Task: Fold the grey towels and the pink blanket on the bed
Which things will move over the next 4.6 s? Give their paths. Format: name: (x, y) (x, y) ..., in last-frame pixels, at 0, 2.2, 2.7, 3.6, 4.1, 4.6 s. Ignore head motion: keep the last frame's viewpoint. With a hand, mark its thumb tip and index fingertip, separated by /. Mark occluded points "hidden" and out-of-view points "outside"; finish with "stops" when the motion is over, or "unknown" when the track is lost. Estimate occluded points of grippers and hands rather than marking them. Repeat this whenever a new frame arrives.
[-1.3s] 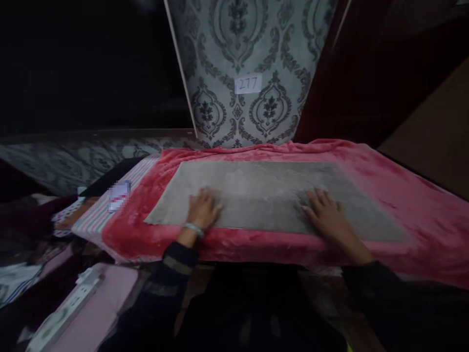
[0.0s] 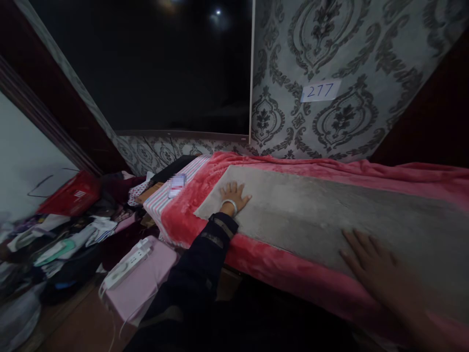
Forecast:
grey towel: (315, 213) (315, 213) (315, 213) (329, 199) (380, 181) (315, 229)
left hand: (249, 195)/(241, 185) (244, 207)/(242, 195) (242, 226)/(244, 211) (213, 175)/(213, 172) (213, 86)/(200, 97) (238, 156)/(234, 158)

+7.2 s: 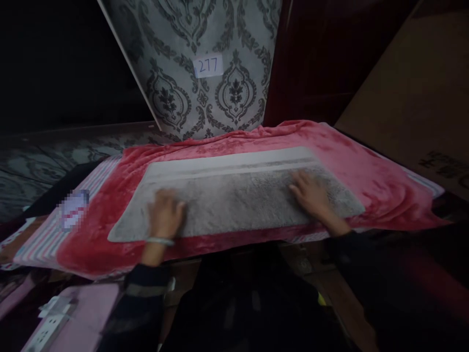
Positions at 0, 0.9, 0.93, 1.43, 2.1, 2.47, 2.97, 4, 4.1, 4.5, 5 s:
grey towel: (234, 194) (234, 194) (234, 194) (230, 197) (228, 198) (228, 197) (241, 192) (263, 182) (266, 182) (263, 187) (263, 189)
left hand: (201, 202)/(197, 190) (162, 225)/(151, 215) (158, 225)/(147, 216) (131, 225)/(125, 217) (124, 224)/(121, 223) (123, 215)/(121, 219) unknown
right hand: (290, 187)/(289, 176) (248, 201)/(243, 192) (248, 201)/(243, 192) (247, 202)/(242, 192) (247, 202)/(242, 192) (248, 203)/(243, 192) (245, 200)/(240, 190) (230, 168)/(230, 155) (236, 170)/(236, 158) (239, 170)/(240, 157) (244, 173)/(241, 162)

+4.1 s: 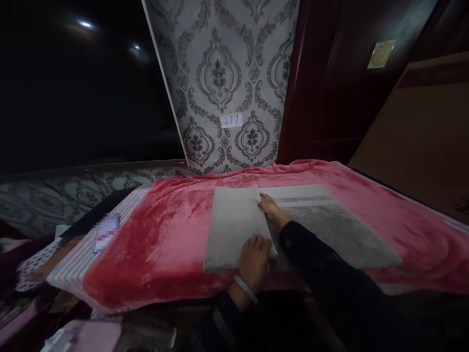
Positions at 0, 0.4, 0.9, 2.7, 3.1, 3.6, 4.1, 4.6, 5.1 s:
grey towel: (286, 217) (283, 222) (284, 225) (268, 206) (254, 218) (254, 219) (253, 225) (253, 225) (249, 226)
left hand: (260, 256)/(270, 241) (267, 256)/(274, 241) (245, 251)/(246, 237) (199, 187)/(198, 186) (195, 225)/(190, 225) (192, 225)/(185, 219) (220, 253)/(218, 230) (230, 261)/(238, 245) (231, 265)/(240, 245)
right hand: (255, 203)/(255, 191) (258, 203)/(259, 190) (263, 206)/(260, 195) (333, 169)/(333, 168) (316, 208)/(316, 214) (328, 212)/(327, 213) (331, 226)/(331, 224) (245, 213)/(246, 213) unknown

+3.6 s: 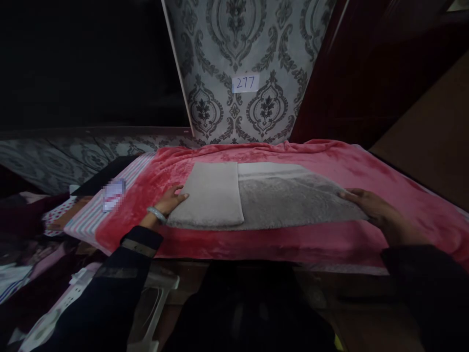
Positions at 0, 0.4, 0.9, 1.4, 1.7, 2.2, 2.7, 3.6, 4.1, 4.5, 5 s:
left hand: (194, 195)/(187, 189) (219, 223)/(219, 203) (229, 231)/(237, 218) (230, 234)/(240, 218) (224, 228)/(237, 217) (240, 230)/(250, 218) (232, 230)/(234, 215) (215, 231)/(214, 212) (211, 227)/(213, 211) (210, 222)/(213, 209) (261, 235)/(262, 215)
right hand: (335, 196)/(333, 197) (334, 209)/(334, 207) (248, 188)/(249, 189) unknown

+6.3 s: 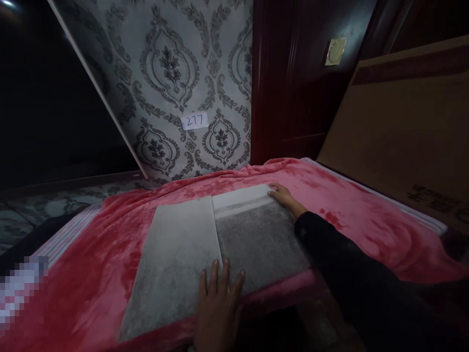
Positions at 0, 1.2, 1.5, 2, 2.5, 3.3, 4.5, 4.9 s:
left hand: (242, 299)/(244, 273) (246, 303)/(243, 276) (235, 293)/(240, 270) (238, 284)/(240, 280) (237, 287)/(242, 292) (238, 289)/(252, 281) (216, 231)/(210, 215) (219, 228)/(216, 213)
right hand: (269, 193)/(269, 187) (266, 191)/(266, 192) (273, 196)/(278, 201) (306, 232)/(305, 221) (313, 235)/(308, 227) (293, 215)/(284, 206) (229, 220)/(226, 209) (253, 213)/(252, 203)

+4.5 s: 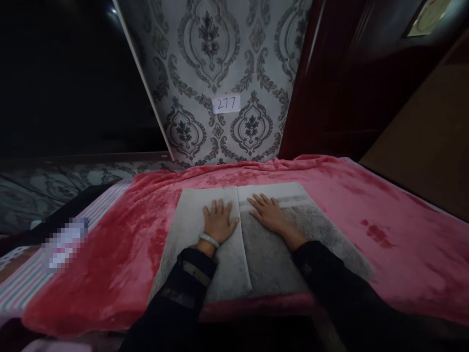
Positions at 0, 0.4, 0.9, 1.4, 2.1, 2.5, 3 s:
grey towel: (253, 235) (253, 235) (252, 237) (224, 272) (216, 247) (219, 241) (223, 232)
left hand: (237, 220)/(231, 203) (240, 218)/(238, 202) (240, 225)/(237, 207) (237, 245)/(237, 227) unknown
right hand: (250, 211)/(248, 200) (278, 208)/(276, 197) (339, 234)/(328, 231) (286, 204)/(276, 200) (201, 300)/(198, 268) (198, 289)/(187, 275) (223, 294)/(211, 272)

